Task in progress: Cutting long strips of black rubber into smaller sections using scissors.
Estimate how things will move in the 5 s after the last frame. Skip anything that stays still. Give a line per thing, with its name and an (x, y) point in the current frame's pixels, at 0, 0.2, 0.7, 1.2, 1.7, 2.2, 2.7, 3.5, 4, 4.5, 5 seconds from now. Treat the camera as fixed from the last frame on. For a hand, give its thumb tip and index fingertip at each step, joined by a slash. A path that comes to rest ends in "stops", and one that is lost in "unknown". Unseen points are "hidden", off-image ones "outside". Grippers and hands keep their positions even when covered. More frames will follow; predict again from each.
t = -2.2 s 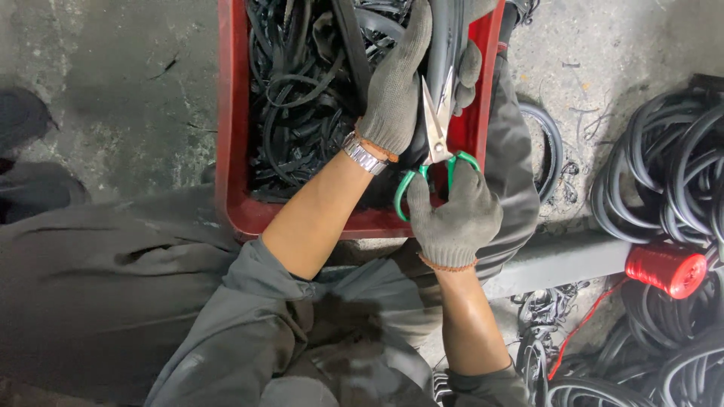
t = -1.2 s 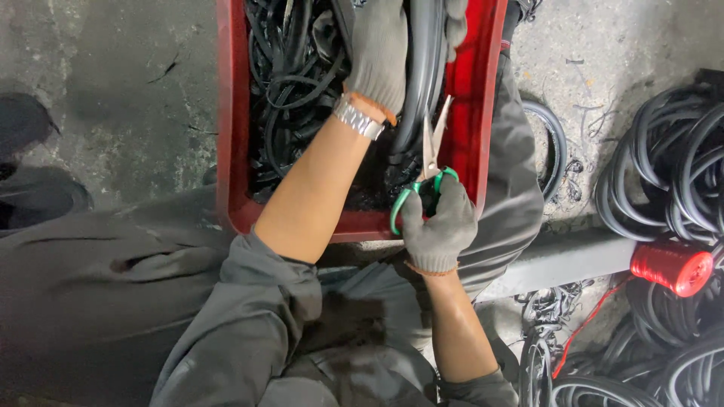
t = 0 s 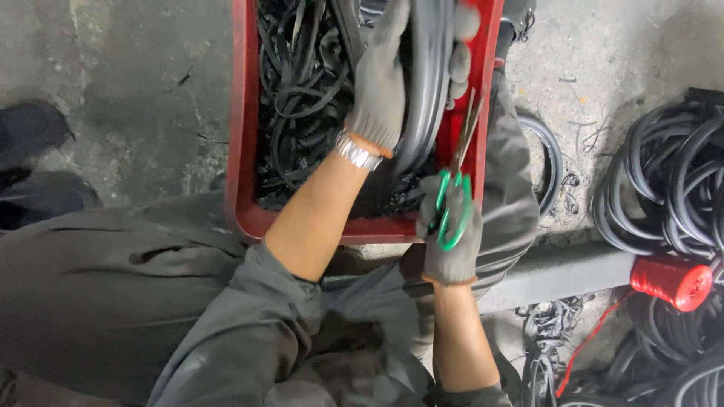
green-handled scissors: (456, 167) (447, 189) (422, 205) (421, 184) (423, 202) (429, 191) (431, 209) (435, 188) (436, 198) (436, 184) (439, 167)
long black rubber strip: (428, 74) (406, 84) (421, 91) (413, 90) (425, 97) (418, 98) (426, 101) (425, 100) (429, 98) (426, 96) (430, 90)
left hand: (413, 24)/(425, 2) outside (383, 26)/(444, 61) (382, 24)/(432, 46) (397, 36)/(444, 58) (391, 33)/(438, 56) (398, 34)/(446, 56) (395, 44)/(447, 43) (397, 43)/(455, 27) (394, 39)/(449, 58) (402, 39)/(458, 57)
right hand: (460, 187)/(430, 184) (437, 216)/(439, 201) (402, 226)/(434, 222) (404, 206)/(430, 209) (404, 222)/(430, 222) (421, 214)/(431, 220) (415, 232)/(439, 228) (421, 211)/(440, 210) (422, 224)/(439, 217) (422, 212)/(443, 203) (424, 195)/(448, 194)

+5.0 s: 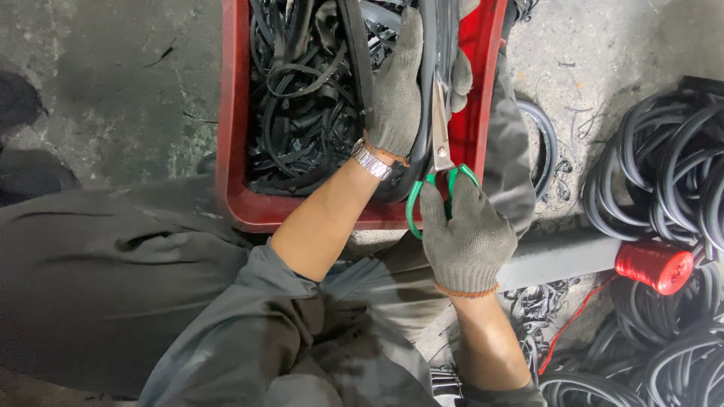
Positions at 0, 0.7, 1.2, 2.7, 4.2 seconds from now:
green-handled scissors: (441, 153) (438, 158) (441, 139) (434, 172) (450, 137)
long black rubber strip: (436, 70) (433, 68) (431, 64) (445, 64) (447, 60)
left hand: (408, 12)/(465, 35) (403, 15)/(464, 1) (406, 20)/(465, 18) outside/(471, 52) (422, 3)/(471, 61)
right hand: (425, 182)/(449, 181) (423, 189)/(449, 186) (425, 169)/(452, 174) (415, 193)/(434, 197) (431, 165)/(450, 173)

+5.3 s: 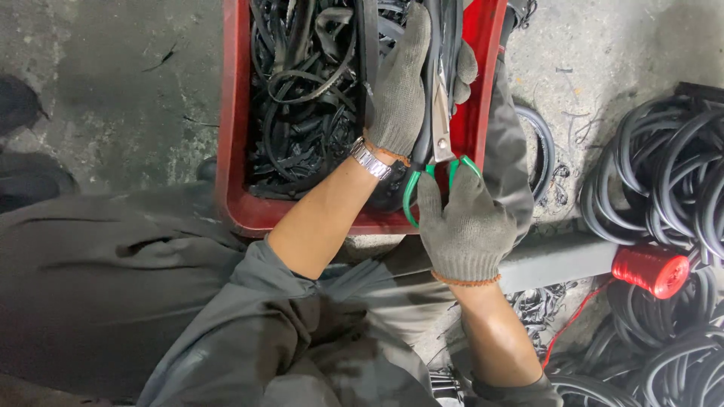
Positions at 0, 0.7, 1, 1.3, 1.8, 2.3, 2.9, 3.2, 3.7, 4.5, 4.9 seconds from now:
green-handled scissors: (442, 144) (461, 143) (461, 182) (450, 193) (434, 180) (436, 166) (447, 146) (442, 167) (442, 156) (467, 152) (464, 195)
long black rubber strip: (441, 68) (449, 75) (462, 64) (474, 68) (446, 72) (445, 75) (449, 66) (441, 74) (444, 68) (464, 74) (493, 67)
left hand: (414, 13)/(460, 50) (420, 19)/outside outside outside/(506, 41) (420, 15)/(474, 54) (420, 16)/(469, 55) (424, 28)/(475, 42) (416, 18)/(465, 41) (420, 22)/(471, 15) outside outside
right hand: (425, 174)/(452, 173) (452, 168)/(462, 171) (448, 210)/(462, 202) (429, 214)/(449, 216) (416, 204)/(436, 203) (419, 191)/(440, 190) (428, 173)/(446, 173) (427, 189)/(446, 181) (423, 184)/(451, 183) (455, 180)/(466, 181) (445, 221)/(462, 215)

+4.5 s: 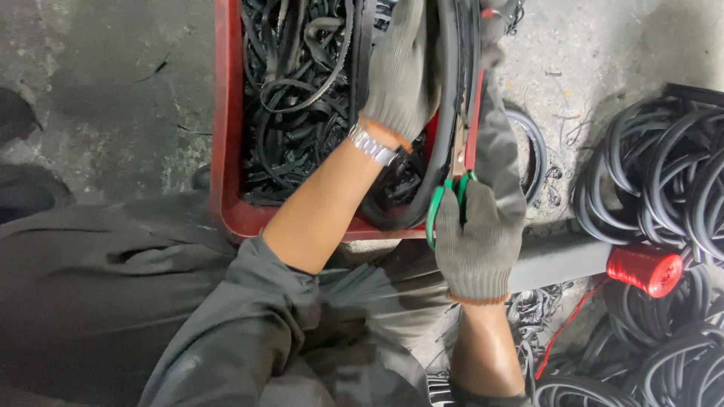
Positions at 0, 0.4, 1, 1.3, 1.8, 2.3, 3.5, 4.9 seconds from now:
green-handled scissors: (458, 161) (456, 203) (460, 206) (511, 194) (506, 241) (436, 215) (438, 192) (443, 172)
long black rubber strip: (455, 85) (483, 77) (439, 89) (437, 90) (438, 96) (445, 100) (440, 97) (443, 90)
left hand: outside/(462, 5) (459, 10)/outside (413, 14)/(467, 37) (414, 11)/(464, 48) (414, 12)/(463, 41) (427, 29)/(472, 58) (421, 26)/(464, 57) (426, 18)/(460, 65)
right hand: (447, 189)/(458, 189) (438, 229)/(454, 223) (466, 229)/(438, 229) (526, 217)/(502, 216) (489, 260)/(483, 247) (420, 238)/(438, 235) (419, 215)/(436, 215) (426, 199)/(448, 198)

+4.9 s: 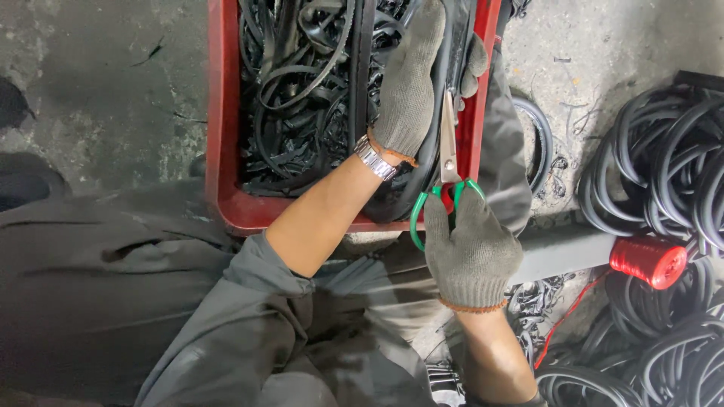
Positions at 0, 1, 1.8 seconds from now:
green-handled scissors: (449, 166) (540, 166) (470, 209)
long black rubber strip: (451, 79) (445, 91) (430, 99)
left hand: (435, 1)/(470, 52) (428, 7)/(471, 48) outside/(453, 39)
right hand: (432, 194)/(454, 193) (522, 182)/(528, 196) (484, 230)/(459, 235)

